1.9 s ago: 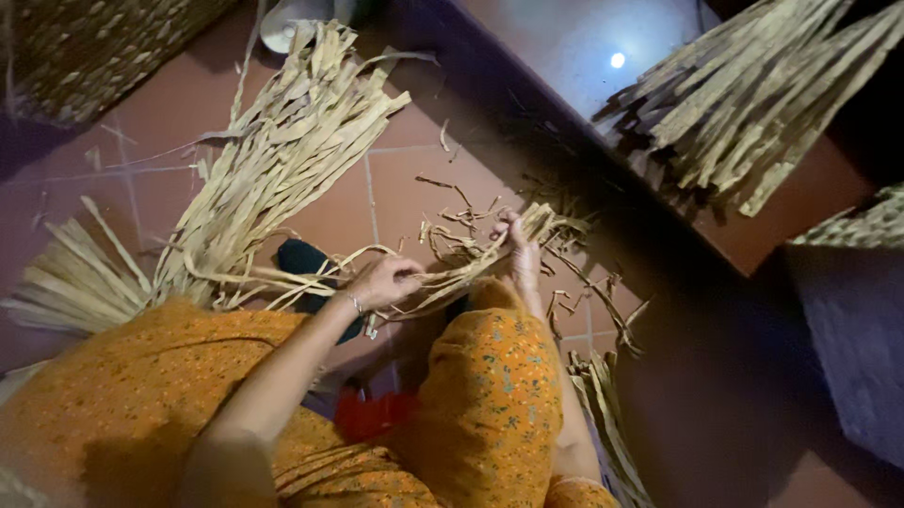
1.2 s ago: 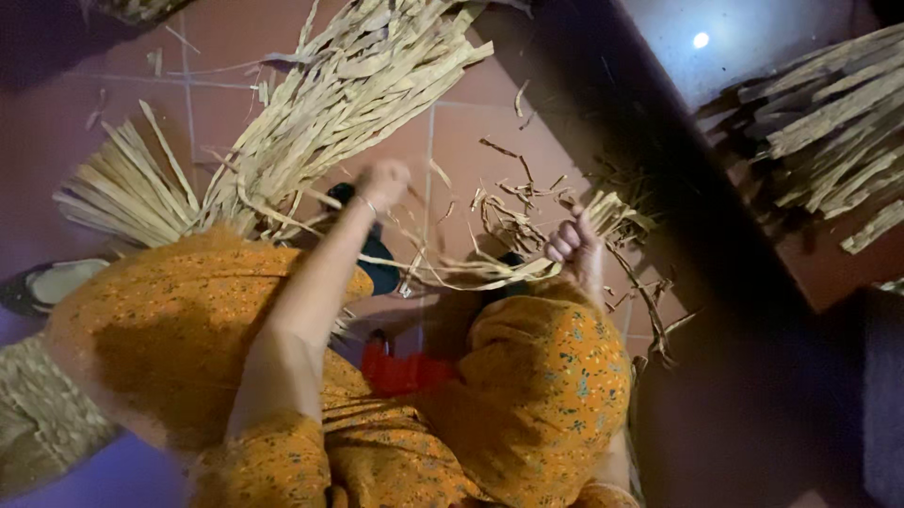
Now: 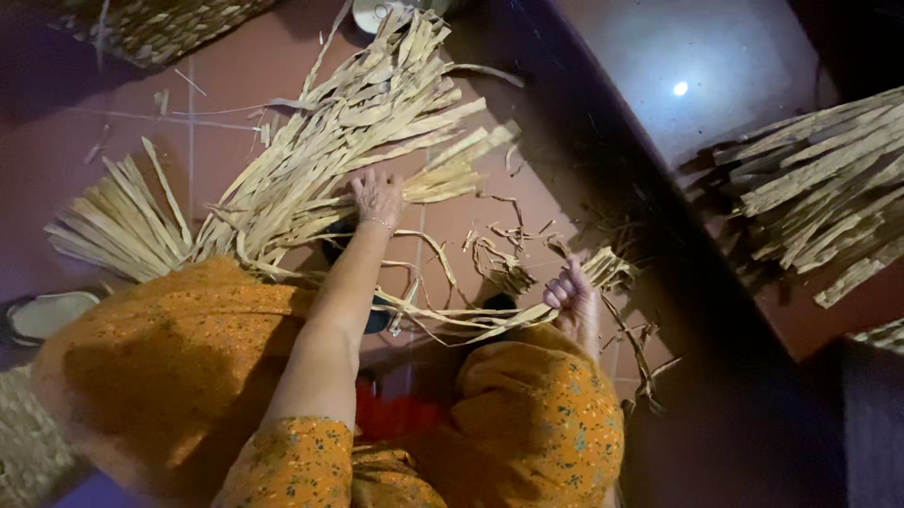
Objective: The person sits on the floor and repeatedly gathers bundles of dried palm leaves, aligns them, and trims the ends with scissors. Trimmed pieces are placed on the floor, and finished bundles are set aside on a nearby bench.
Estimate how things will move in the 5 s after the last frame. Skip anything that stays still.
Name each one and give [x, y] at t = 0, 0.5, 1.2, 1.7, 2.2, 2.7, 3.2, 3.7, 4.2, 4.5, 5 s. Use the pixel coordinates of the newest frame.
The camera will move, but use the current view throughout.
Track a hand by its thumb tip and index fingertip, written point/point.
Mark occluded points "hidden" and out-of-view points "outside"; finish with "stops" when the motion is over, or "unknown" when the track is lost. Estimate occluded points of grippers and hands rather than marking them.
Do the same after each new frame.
bundle of dried palm leaves: [516, 317] [506, 297] [498, 237] [483, 236] [500, 213] [674, 172] [665, 195] [620, 180] [661, 192] [640, 165] [539, 102]
left hand: [405, 194]/[400, 167] [432, 187]/[426, 173] [463, 240]/[461, 222] [434, 229]/[424, 203] [316, 222]/[325, 178] [309, 224]/[316, 182] [611, 277]/[664, 81] [468, 117]/[480, 105] [573, 195]/[552, 194] [596, 82]/[616, 98] [539, 22]/[561, 34]
right hand: [576, 259]/[570, 261] [560, 240]/[550, 239] [544, 224]/[554, 209] [524, 192]/[519, 188] [584, 154]/[570, 165] outside [881, 90]/[827, 87] outside [873, 231]/[818, 204] [882, 282]/[802, 267] [733, 314]/[696, 308]

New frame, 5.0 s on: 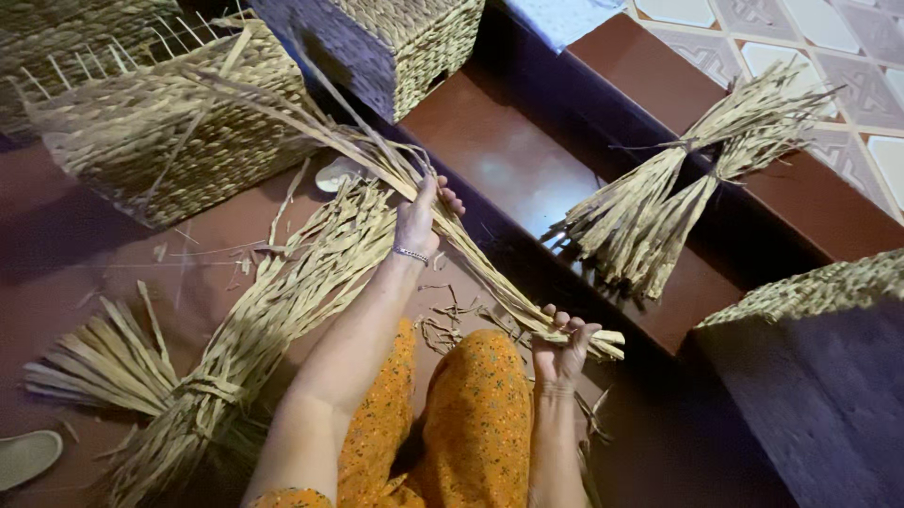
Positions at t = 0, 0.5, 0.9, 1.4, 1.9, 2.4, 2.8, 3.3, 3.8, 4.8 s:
bundle of dried palm leaves: [438, 214] [407, 207] [376, 199] [357, 204] [372, 240] [383, 233] [396, 214] [399, 198] [390, 186] [396, 194]
black metal scissors: hidden hidden hidden [519, 467] [510, 452] [501, 438] [494, 427] [499, 418] [581, 284] [486, 264]
left hand: [427, 174]/[441, 179] [398, 166]/[412, 165] [370, 164]/[390, 171] [379, 229]/[358, 238] [392, 266]/[379, 272] [407, 262]/[404, 254] [420, 233]/[416, 239] [422, 217]/[419, 227] [420, 196]/[413, 219] [426, 206]/[419, 222]
right hand: [600, 327]/[577, 328] [554, 332]/[536, 333] [516, 334]/[497, 332] [496, 403]/[494, 405] [506, 467]/[511, 461] [499, 448]/[507, 437] [495, 447]/[502, 435] [497, 432]/[511, 427] [588, 272]/[564, 266] [478, 252]/[462, 248]

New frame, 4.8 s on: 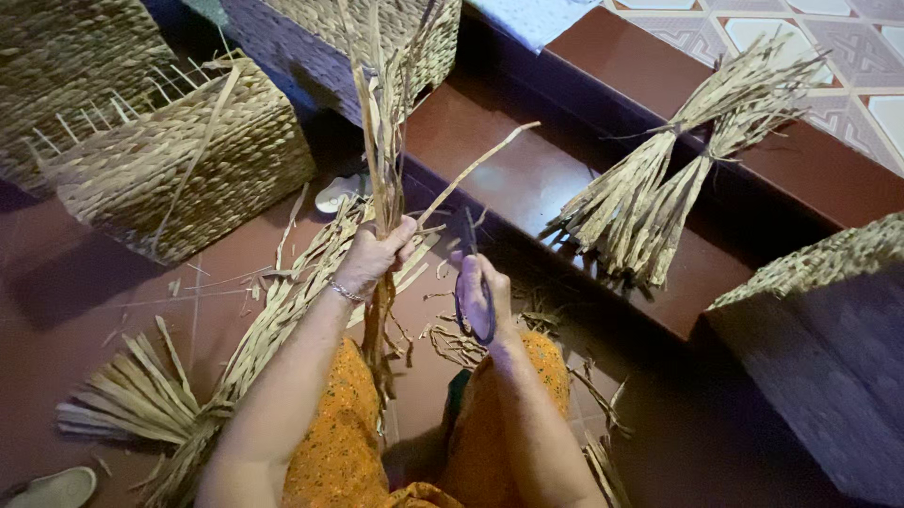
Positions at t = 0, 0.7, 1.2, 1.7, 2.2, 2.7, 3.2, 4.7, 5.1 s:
bundle of dried palm leaves: [384, 212] [386, 232] [403, 229] [416, 253] [402, 236] [409, 246] [412, 246] [383, 223] [391, 233]
black metal scissors: [476, 271] [511, 260] [517, 259] [513, 260] [521, 263] [507, 269] [511, 266] [471, 268] [465, 277]
left hand: [415, 220]/[410, 236] [413, 250]/[408, 256] [414, 240]/[422, 255] [423, 272]/[415, 291] [413, 251]/[415, 262] [419, 272]/[416, 284] [422, 269]/[424, 280] [405, 240]/[400, 244] [418, 255]/[411, 256]
right hand: [469, 260]/[455, 258] [519, 250]/[494, 243] [508, 252]/[510, 226] [505, 252]/[499, 238] [517, 252]/[501, 237] [495, 255]/[487, 239] [501, 256]/[493, 246] [445, 277]/[492, 223] [443, 275]/[467, 230]

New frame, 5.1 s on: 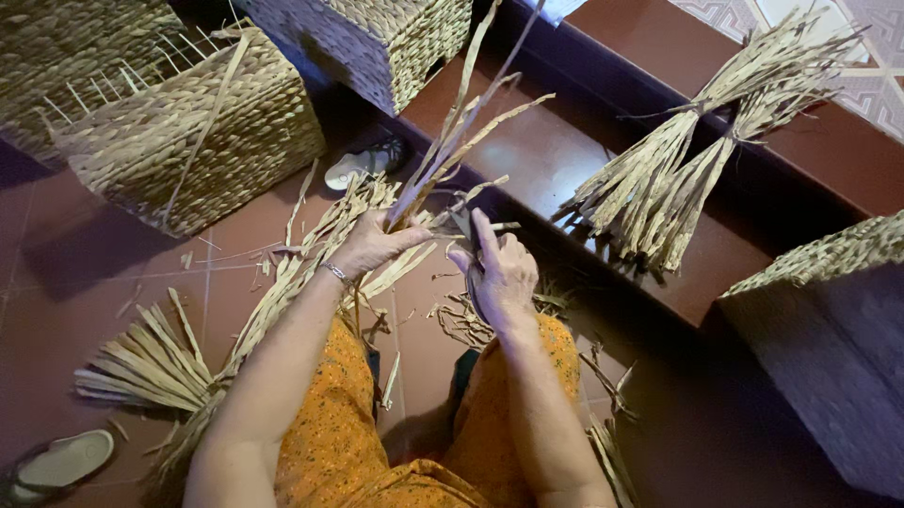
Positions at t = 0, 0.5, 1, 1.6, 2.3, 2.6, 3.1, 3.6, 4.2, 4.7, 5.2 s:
bundle of dried palm leaves: [400, 212] [397, 207] [395, 207] [404, 207] [401, 221] [404, 239] [403, 246] [401, 259] [393, 281] [392, 280] [401, 264]
black metal scissors: [473, 258] [477, 256] [459, 263] [454, 263] [508, 246] [517, 248] [528, 251] [550, 248] [570, 251] [574, 252] [590, 261]
left hand: [427, 234]/[419, 236] [422, 220]/[410, 234] [421, 236]/[411, 220] [427, 228]/[423, 231] [418, 233]/[423, 252] [420, 257]/[422, 269] [416, 272]/[414, 283] [405, 293]/[404, 301] [401, 312]/[394, 319] [392, 314]/[395, 311] [392, 288]/[393, 279]
right hand: [452, 255]/[477, 210] [461, 245]/[465, 217] [442, 269]/[450, 235] [436, 263]/[442, 229] [520, 229]/[496, 214] [532, 232]/[506, 216] [553, 236]/[507, 241] [575, 234]/[533, 217] [598, 238]/[548, 232] [589, 257]/[570, 211] [613, 255]/[574, 240]

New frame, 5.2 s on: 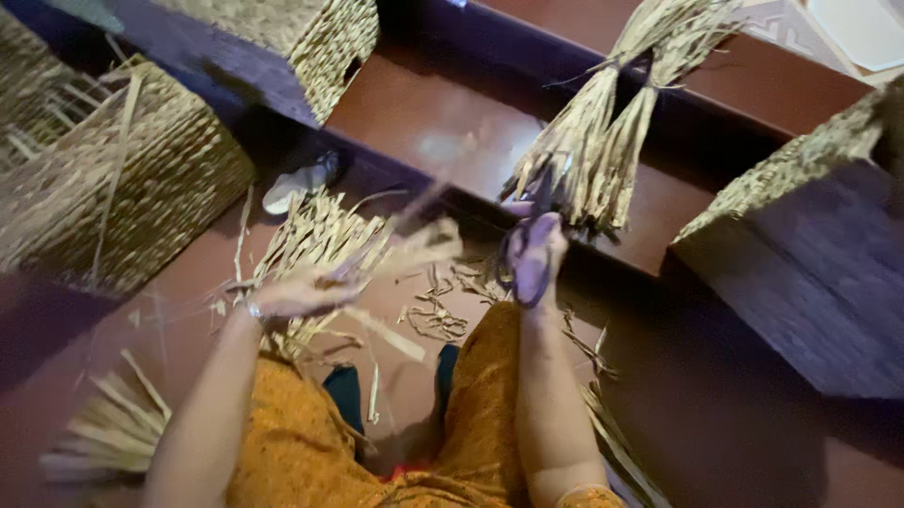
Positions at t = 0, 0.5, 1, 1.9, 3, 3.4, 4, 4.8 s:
bundle of dried palm leaves: [356, 271] [337, 243] [346, 247] [346, 239] [339, 234] [341, 236] [291, 221] [285, 240]
black metal scissors: [534, 230] [509, 226] [439, 248] [462, 233] [415, 257] [421, 254] [510, 254] [490, 357]
left hand: [350, 298]/[351, 288] [362, 260]/[364, 275] [369, 269]/[381, 262] [365, 236]/[362, 260] [357, 231]/[360, 231] [365, 236]/[366, 240] [318, 205]/[326, 221] [314, 225]/[312, 217]
right hand: [552, 220]/[517, 213] [516, 204]/[492, 206] [425, 240]/[434, 209] [444, 219]/[446, 224] [401, 254]/[403, 242] [406, 236]/[402, 245] [497, 258]/[513, 251] [439, 319]/[454, 295]

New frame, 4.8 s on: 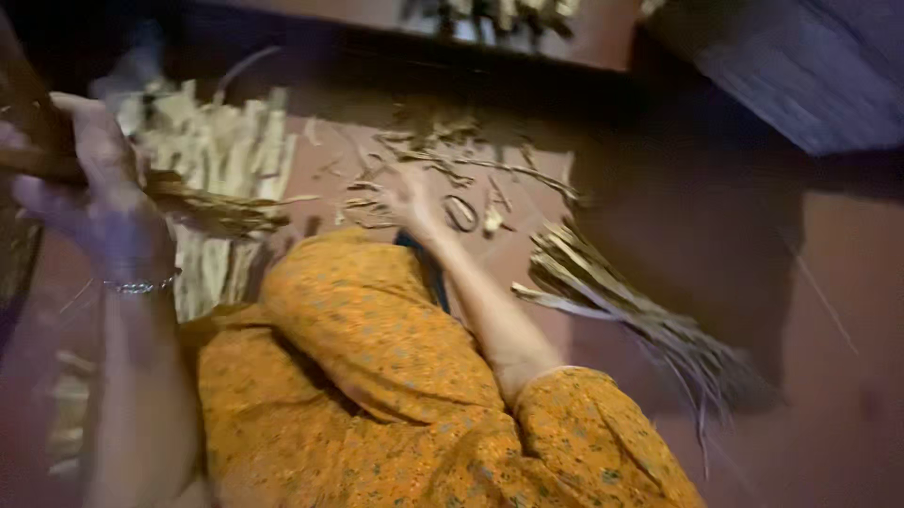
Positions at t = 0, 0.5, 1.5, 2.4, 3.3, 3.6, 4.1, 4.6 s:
bundle of dried palm leaves: [85, 169] [432, 232] [623, 328] [613, 331] [567, 276] [561, 278] [551, 292] [551, 292]
small pile of trimmed palm leaves: [629, 310] [629, 310] [629, 310] [621, 324] [568, 275] [562, 277] [551, 289] [551, 289]
left hand: [110, 133]/[108, 120] [490, 235]/[484, 127] [167, 206]/[163, 194] [182, 215]/[179, 196] [208, 227]/[182, 197] [218, 235]/[197, 199] [239, 246]/[223, 212] [243, 245]/[234, 221]
right hand: [377, 188]/[384, 154] [443, 190]/[451, 187] [676, 342]/[661, 338] [591, 298]/[600, 272] [541, 262]/[548, 232] [537, 262]/[541, 236] [510, 190]/[513, 170] [513, 158]/[510, 154]

